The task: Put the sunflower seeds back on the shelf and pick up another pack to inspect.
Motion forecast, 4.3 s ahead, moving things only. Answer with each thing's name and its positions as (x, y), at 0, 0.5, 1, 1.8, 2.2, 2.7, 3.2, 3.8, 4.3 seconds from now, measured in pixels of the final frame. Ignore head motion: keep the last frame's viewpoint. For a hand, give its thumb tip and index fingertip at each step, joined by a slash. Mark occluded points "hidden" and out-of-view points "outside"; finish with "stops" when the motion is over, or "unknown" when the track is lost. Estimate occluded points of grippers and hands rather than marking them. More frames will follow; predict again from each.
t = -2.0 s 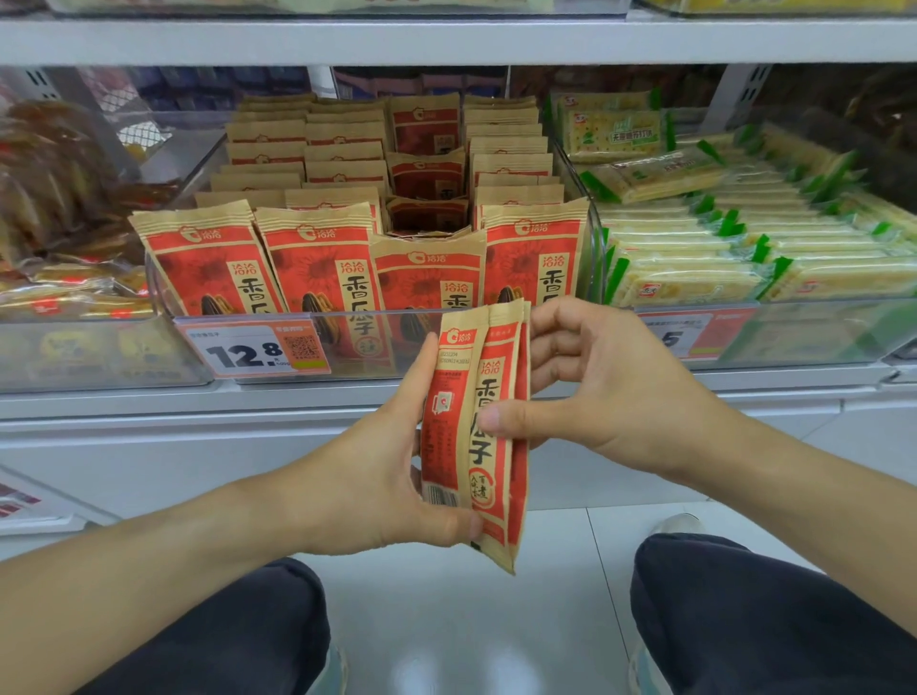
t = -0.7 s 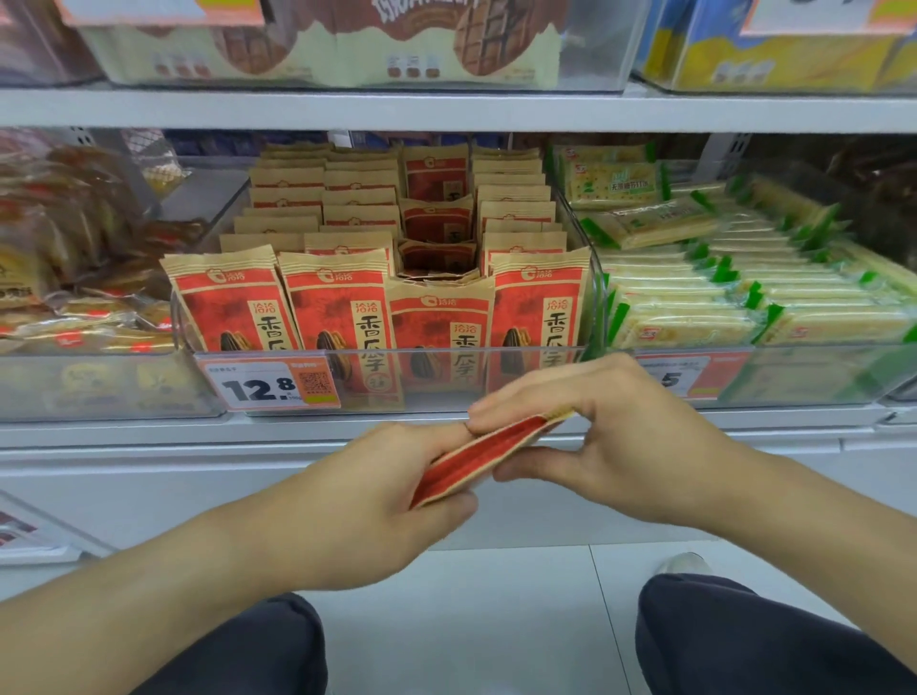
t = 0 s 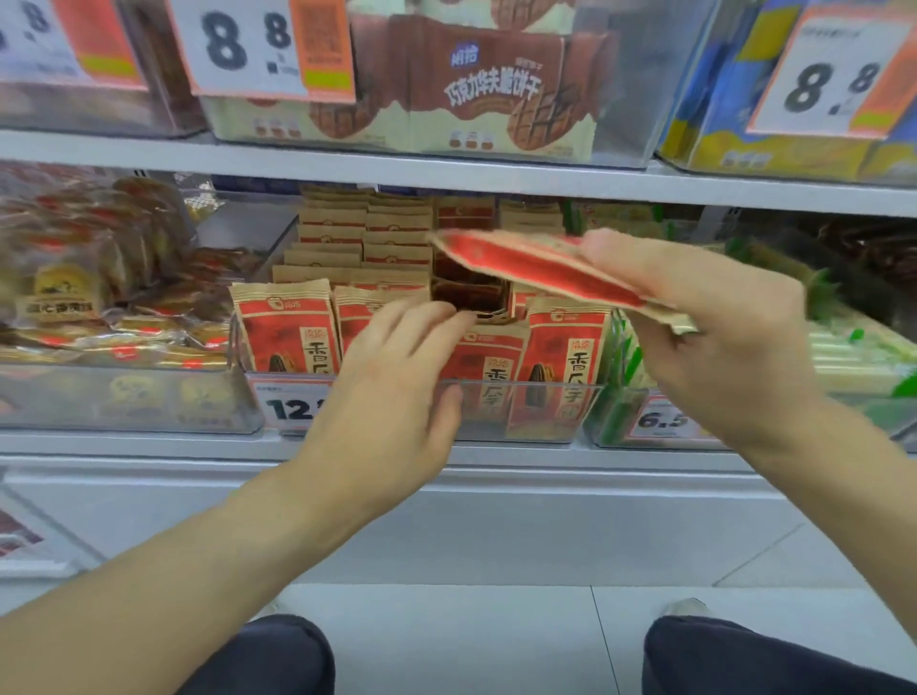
red and tan sunflower seed pack: (552, 272) (474, 262) (461, 268) (456, 277) (468, 271) stops
red and tan sunflower seed pack: (466, 214) (466, 214) (466, 214) (466, 214) (464, 236) (470, 258) (531, 257) (482, 468) (504, 474)
left hand: (453, 387)/(465, 323) (446, 400)/(460, 316) (449, 383)/(459, 307) (455, 380)/(462, 297) (456, 376)/(462, 289) (449, 352)/(440, 286) (476, 284)/(490, 264) (462, 356)/(497, 375) (466, 367)/(497, 397)
right hand: (633, 272)/(605, 238) (529, 264)/(481, 250) (476, 268)/(470, 254) (444, 275)/(455, 250) (497, 246)/(474, 234) (508, 246)/(510, 232) (627, 177)/(657, 165) (516, 381)/(501, 385) (530, 393)/(529, 406)

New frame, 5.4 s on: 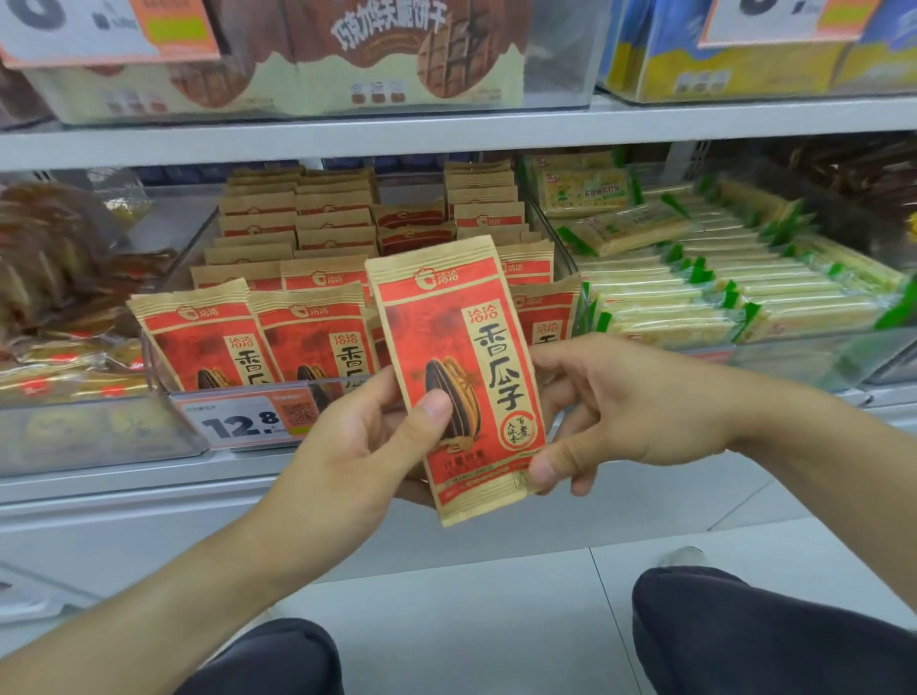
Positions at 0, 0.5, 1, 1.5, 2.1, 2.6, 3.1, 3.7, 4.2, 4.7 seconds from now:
red and tan sunflower seed pack: (458, 378) (457, 492) (443, 494) (458, 469) (453, 418) (471, 367) (489, 380) (462, 395) (466, 424) (443, 478)
left hand: (442, 405)/(470, 383) (407, 368)/(507, 419) (408, 363)/(421, 378) (390, 363)/(399, 403) (401, 388)/(419, 432) (480, 488)/(469, 466) (486, 494)/(472, 488) (440, 417)/(460, 396) (422, 422)/(419, 344) (455, 424)/(445, 337)
right hand: (536, 473)/(490, 402) (488, 437)/(462, 412) (421, 434)/(433, 397) (424, 400)/(411, 419) (455, 485)/(438, 363) (469, 444)/(474, 346) (511, 497)/(462, 355) (493, 407)/(517, 391) (503, 402)/(515, 351) (474, 402)/(482, 405)

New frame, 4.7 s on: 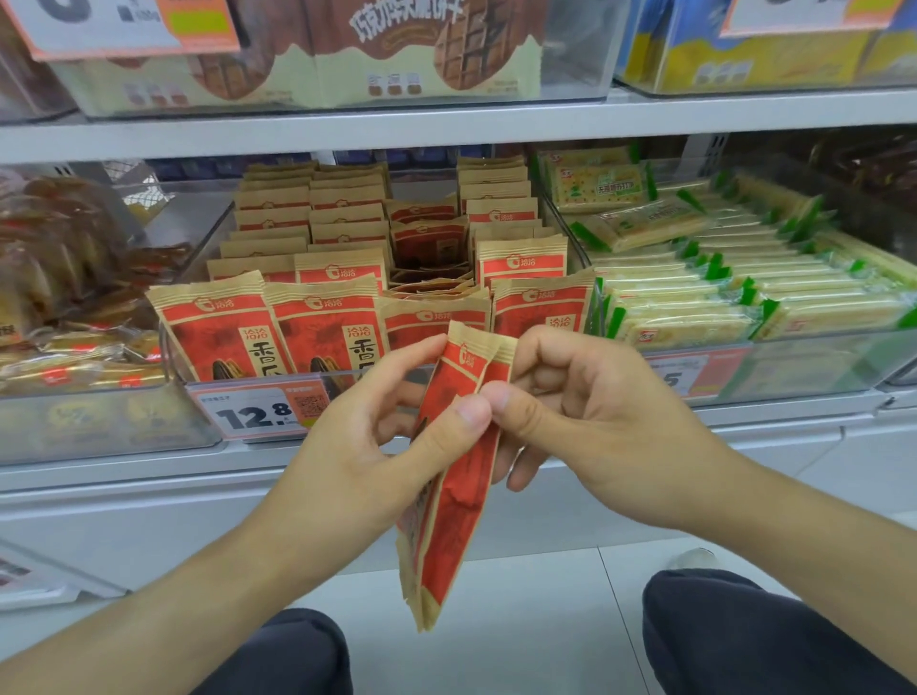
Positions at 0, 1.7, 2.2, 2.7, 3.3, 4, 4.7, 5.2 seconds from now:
red and tan sunflower seed pack: (456, 470) (457, 469) (462, 477) (442, 489) (453, 467) (446, 513) (499, 444) (493, 438)
left hand: (470, 415)/(458, 331) (486, 570)/(451, 345) unknown
right hand: (489, 394)/(496, 398) (464, 538)/(442, 435) (492, 610)/(436, 423) (466, 612)/(434, 392) (503, 394)/(518, 399) (486, 431)/(497, 445) (552, 332)/(546, 366) (526, 428)/(518, 377)

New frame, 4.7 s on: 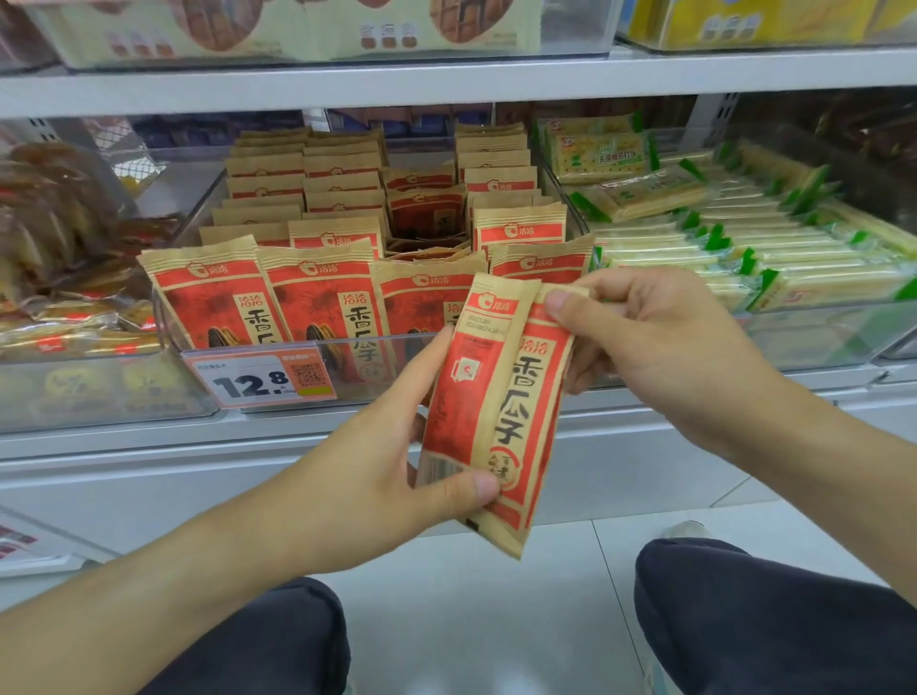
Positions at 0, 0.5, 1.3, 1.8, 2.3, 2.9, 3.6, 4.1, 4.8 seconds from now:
red and tan sunflower seed pack: (494, 408) (488, 401) (478, 423) (491, 375) (549, 206) (429, 185) (422, 190) (423, 202) hidden
left hand: (505, 481)/(484, 311) (482, 498)/(470, 302) (466, 542)/(502, 345) (481, 438)/(493, 354) (416, 335)/(390, 237) (417, 363)/(406, 250) (418, 339)/(408, 244) (425, 331)/(417, 242) (414, 325)/(408, 238)
right hand: (549, 298)/(542, 333) (521, 389)/(514, 342) (500, 389)/(520, 272) (528, 401)/(488, 340) (595, 216)/(595, 147) (475, 178)/(421, 173) (463, 182)/(452, 176) (415, 199)/(407, 170) (437, 169)/(428, 174)

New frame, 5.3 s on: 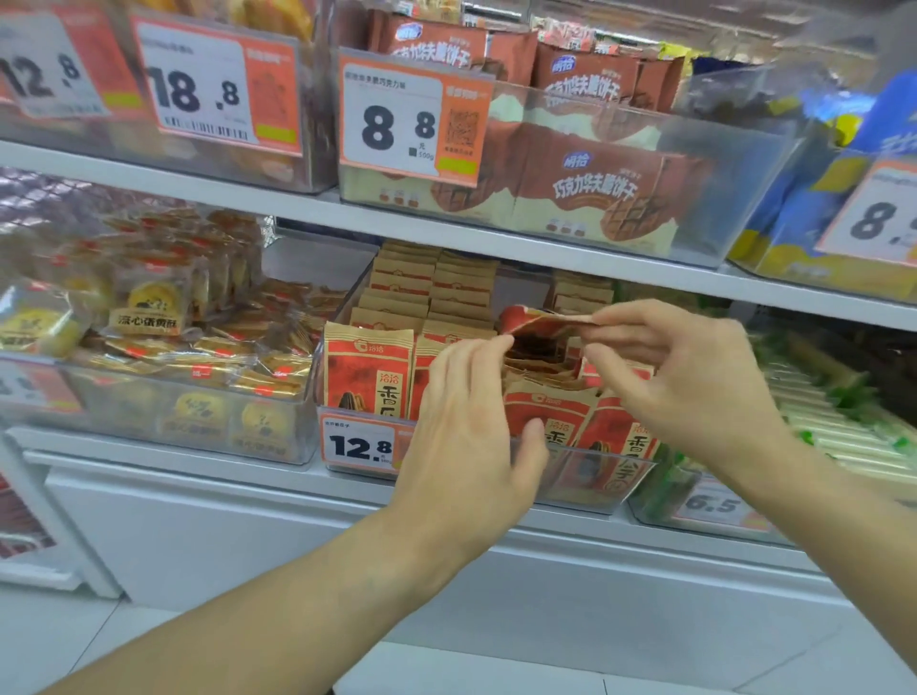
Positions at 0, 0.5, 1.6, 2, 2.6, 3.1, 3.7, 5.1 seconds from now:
red and tan sunflower seed pack: (545, 330) (656, 424) (624, 441) (610, 441) (619, 440) (586, 544) (601, 551) (625, 416)
left hand: (540, 413)/(514, 333) (623, 366)/(627, 378) (608, 486)/(585, 446) (594, 480)/(579, 444) (618, 484)/(613, 444) (589, 451)/(574, 479) (587, 436)/(567, 489) (638, 492)/(600, 534)
right hand: (593, 347)/(589, 314) (691, 365)/(732, 341) (658, 517)/(617, 437) (644, 553)/(611, 435) (648, 453)/(614, 400) (594, 511)/(563, 460) (608, 468)/(545, 494) (641, 530)/(623, 389)

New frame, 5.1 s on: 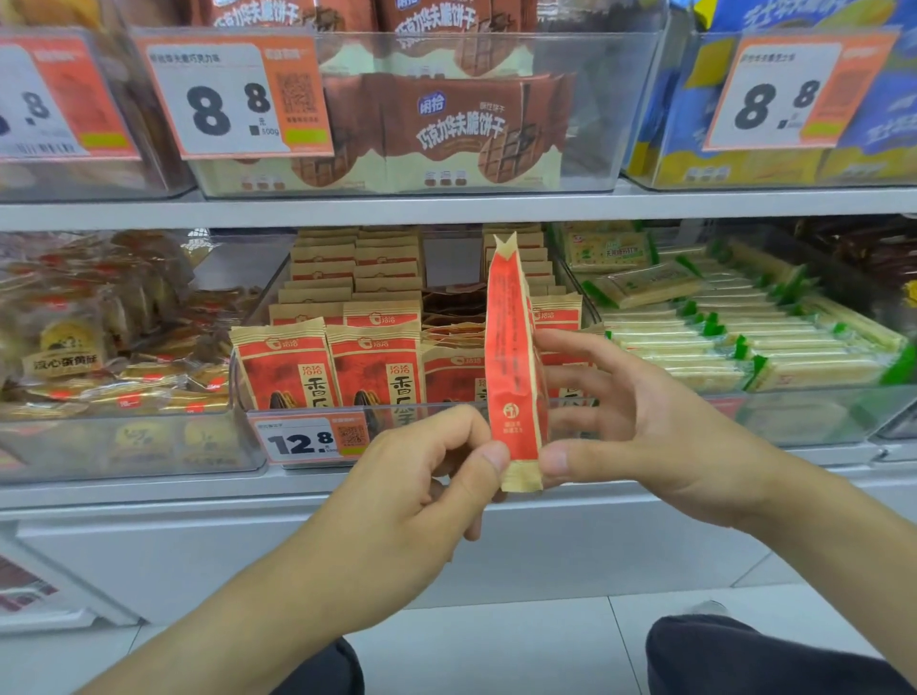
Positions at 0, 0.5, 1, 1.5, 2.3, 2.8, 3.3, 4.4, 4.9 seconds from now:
red and tan sunflower seed pack: (513, 365) (511, 415) (510, 414) (474, 452) (494, 487) (499, 493) (491, 490) (529, 394) (515, 399)
left hand: (520, 439)/(497, 486) (486, 431)/(492, 484) (461, 429)/(482, 472) (459, 435)/(467, 441) (476, 394)/(499, 436) (470, 372)/(522, 443) (478, 385)/(531, 455) (551, 533)/(546, 398) (559, 540)/(558, 407)
right hand: (541, 473)/(527, 336) (527, 445)/(534, 345) (538, 495)/(524, 394) (513, 417)/(502, 409) (492, 456)/(463, 438) (502, 431)/(468, 449) (488, 448)/(471, 464) (551, 471)/(533, 384) (540, 483)/(534, 388)

